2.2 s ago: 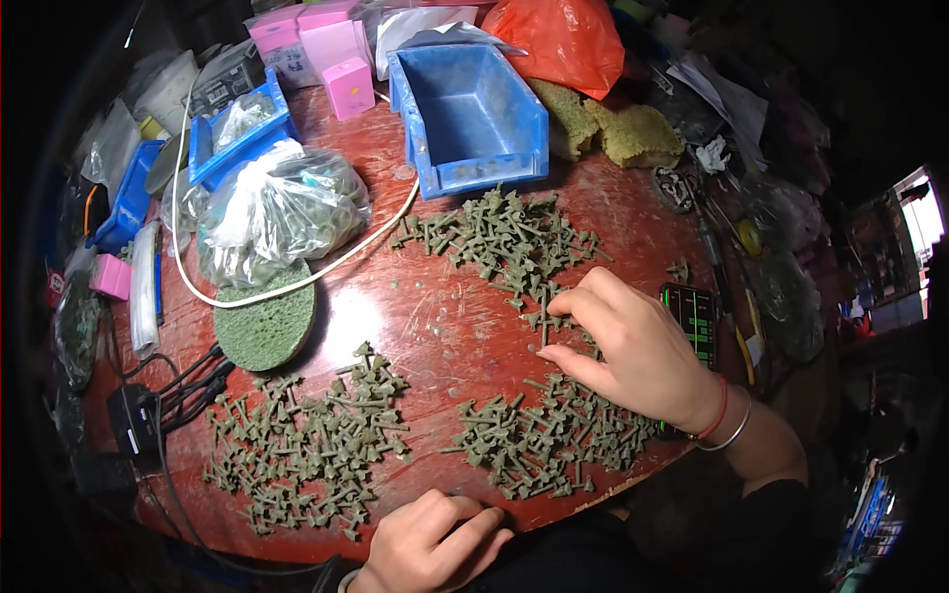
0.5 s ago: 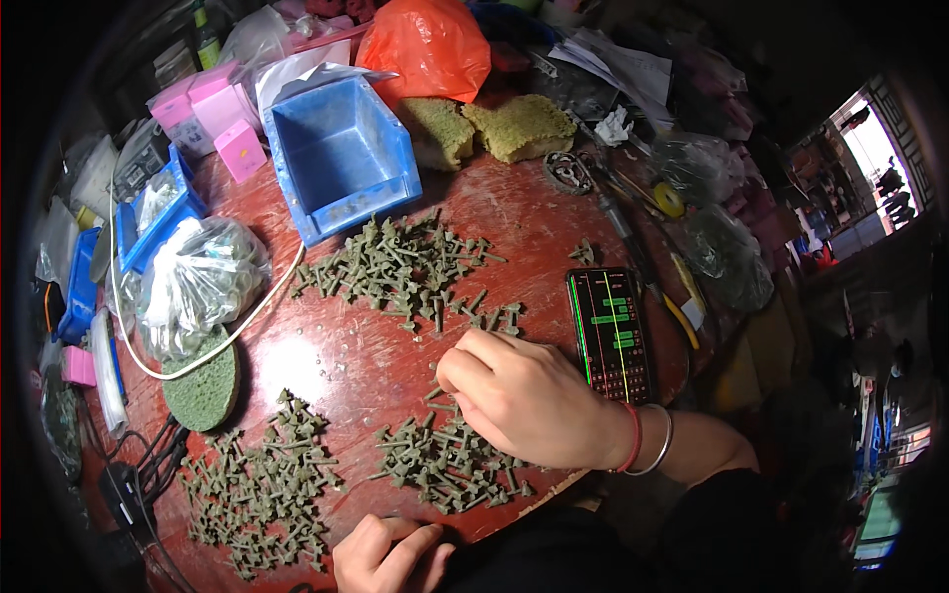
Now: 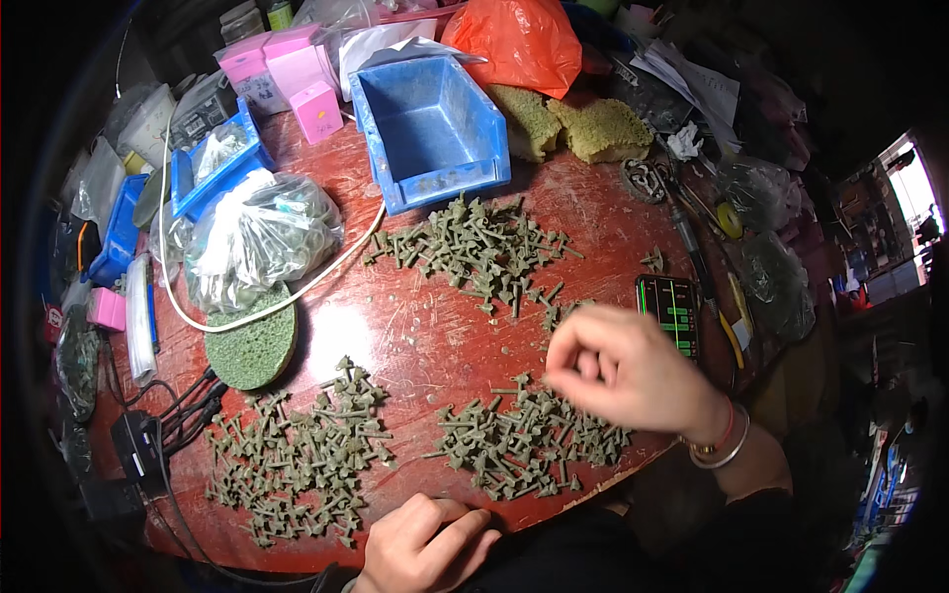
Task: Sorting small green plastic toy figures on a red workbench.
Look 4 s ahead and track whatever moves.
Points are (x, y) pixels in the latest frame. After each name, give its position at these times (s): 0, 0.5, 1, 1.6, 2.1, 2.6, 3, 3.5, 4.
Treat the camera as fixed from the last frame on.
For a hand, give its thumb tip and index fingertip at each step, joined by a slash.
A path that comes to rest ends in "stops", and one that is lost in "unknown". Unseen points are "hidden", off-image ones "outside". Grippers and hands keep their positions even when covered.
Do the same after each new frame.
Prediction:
small green plastic toy figure: (515, 299) (520, 296) (524, 314) (507, 360) (481, 377) (499, 395) hidden hidden hidden
right hand: (558, 375)/(568, 365) (532, 307)/(544, 299) (574, 326)/(574, 322) (563, 363)/(564, 357) (534, 374)/(537, 368) (537, 391)/(533, 377) (578, 292)/(578, 280) (587, 293)/(590, 285) (587, 285)/(594, 277)

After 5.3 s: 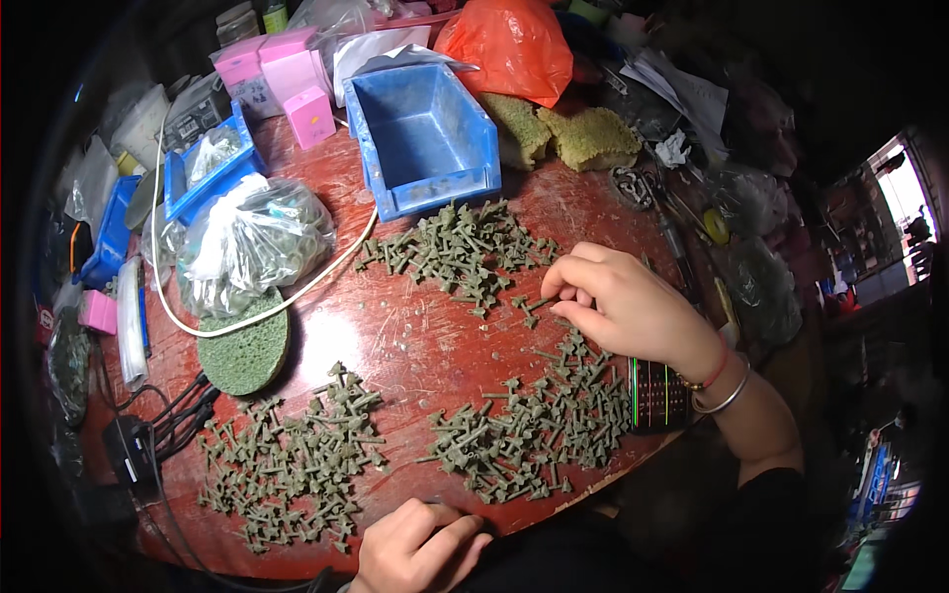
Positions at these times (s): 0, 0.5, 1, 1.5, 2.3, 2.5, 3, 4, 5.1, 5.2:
small green plastic toy figure: (528, 310) (523, 332) (530, 392) hidden hidden hidden hidden hidden hidden hidden
small green plastic toy figure: hidden hidden hidden (574, 319) (574, 319) (572, 323) (586, 337) (578, 321) hidden hidden
right hand: (559, 303)/(559, 296) (569, 327)/(562, 319) (556, 383)/(555, 375) (555, 396)/(552, 388) (584, 315)/(585, 306) (586, 322)/(587, 311) (595, 330)/(587, 322) (587, 326)/(583, 311) (382, 434)/(348, 412) (409, 376)/(377, 362)

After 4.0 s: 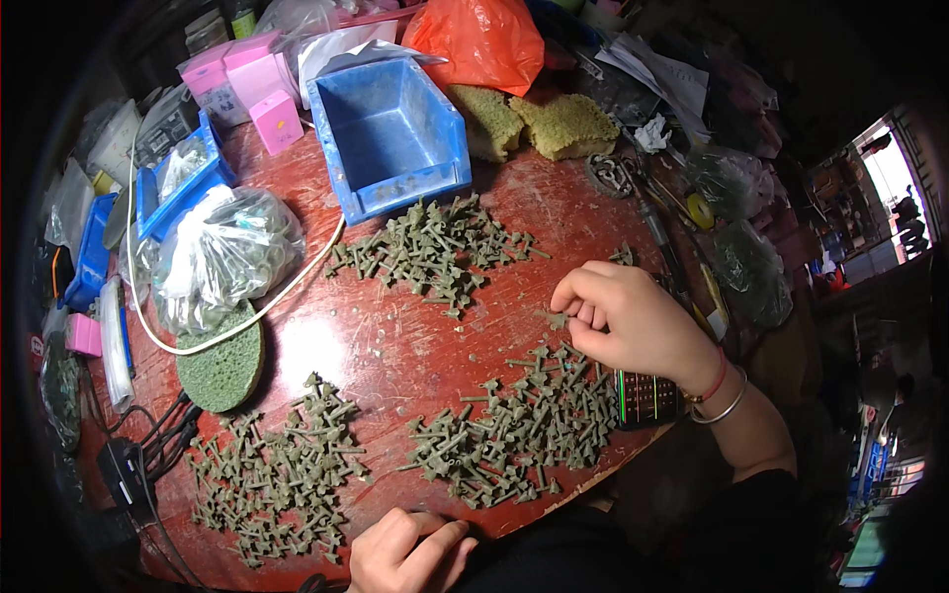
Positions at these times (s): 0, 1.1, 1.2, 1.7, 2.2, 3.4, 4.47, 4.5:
small green plastic toy figure: hidden (549, 354) (548, 355) (543, 359) (543, 357) (528, 331) hidden hidden
right hand: (571, 321)/(567, 305) (357, 448)/(322, 426) (382, 386)/(349, 373) (546, 368)/(554, 344) (550, 353)/(548, 337) (549, 325)/(544, 308) (402, 374)/(395, 353) (431, 357)/(428, 341)

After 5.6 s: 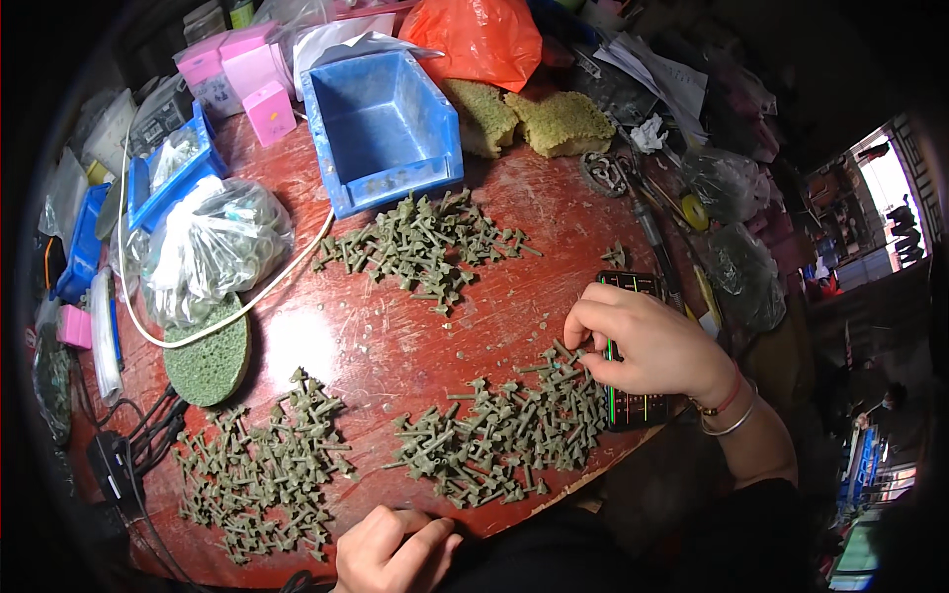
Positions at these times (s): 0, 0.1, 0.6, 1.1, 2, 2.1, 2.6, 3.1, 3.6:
small green plastic toy figure: (569, 354) (569, 349) (542, 340) (514, 353) (518, 357) (518, 359) (503, 406) hidden hidden
right hand: (590, 355)/(580, 338) (590, 353)/(582, 335) (560, 343)/(547, 321) (522, 343)/(510, 329) (513, 326)/(528, 330) (511, 329)/(526, 333) (507, 393)/(525, 384) (458, 307)/(468, 269) (503, 316)/(505, 300)

